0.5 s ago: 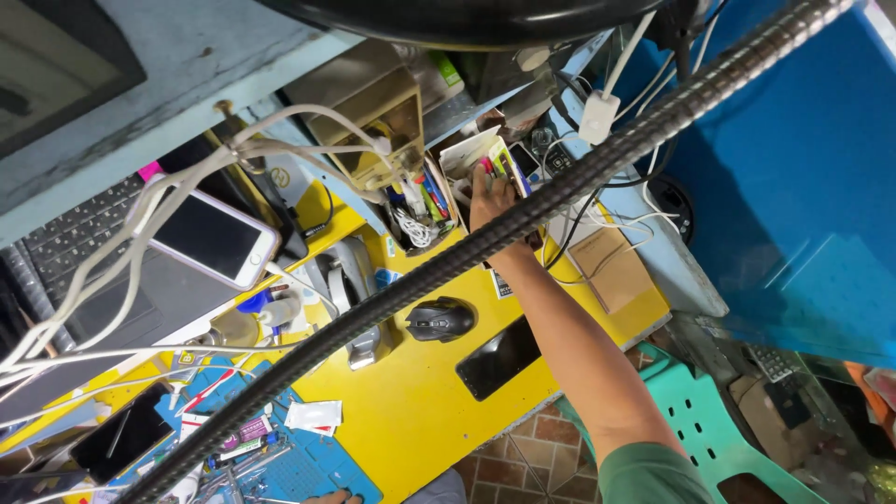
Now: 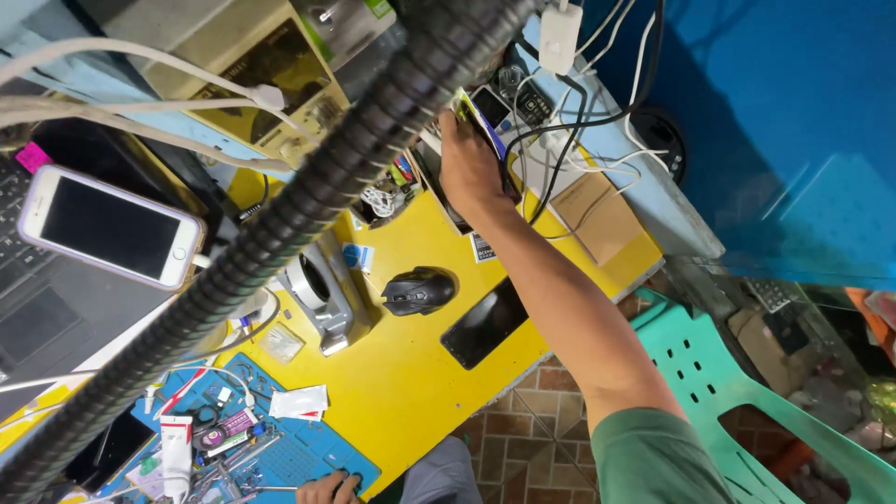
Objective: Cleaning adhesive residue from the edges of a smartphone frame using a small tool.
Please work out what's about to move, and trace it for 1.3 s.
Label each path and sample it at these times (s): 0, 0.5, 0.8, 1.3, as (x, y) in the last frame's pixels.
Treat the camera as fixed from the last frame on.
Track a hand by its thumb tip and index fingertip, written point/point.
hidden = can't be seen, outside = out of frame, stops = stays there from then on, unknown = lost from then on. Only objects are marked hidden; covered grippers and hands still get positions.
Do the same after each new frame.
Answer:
white paper packet: (422, 102) (422, 102) (422, 102) (448, 97)
yellow-green and blue card packet: (477, 125) (486, 170) hidden hidden
right hand: (459, 157)/(442, 122) (468, 137)/(474, 118) (422, 148)/(434, 125) (471, 126)/(493, 96)

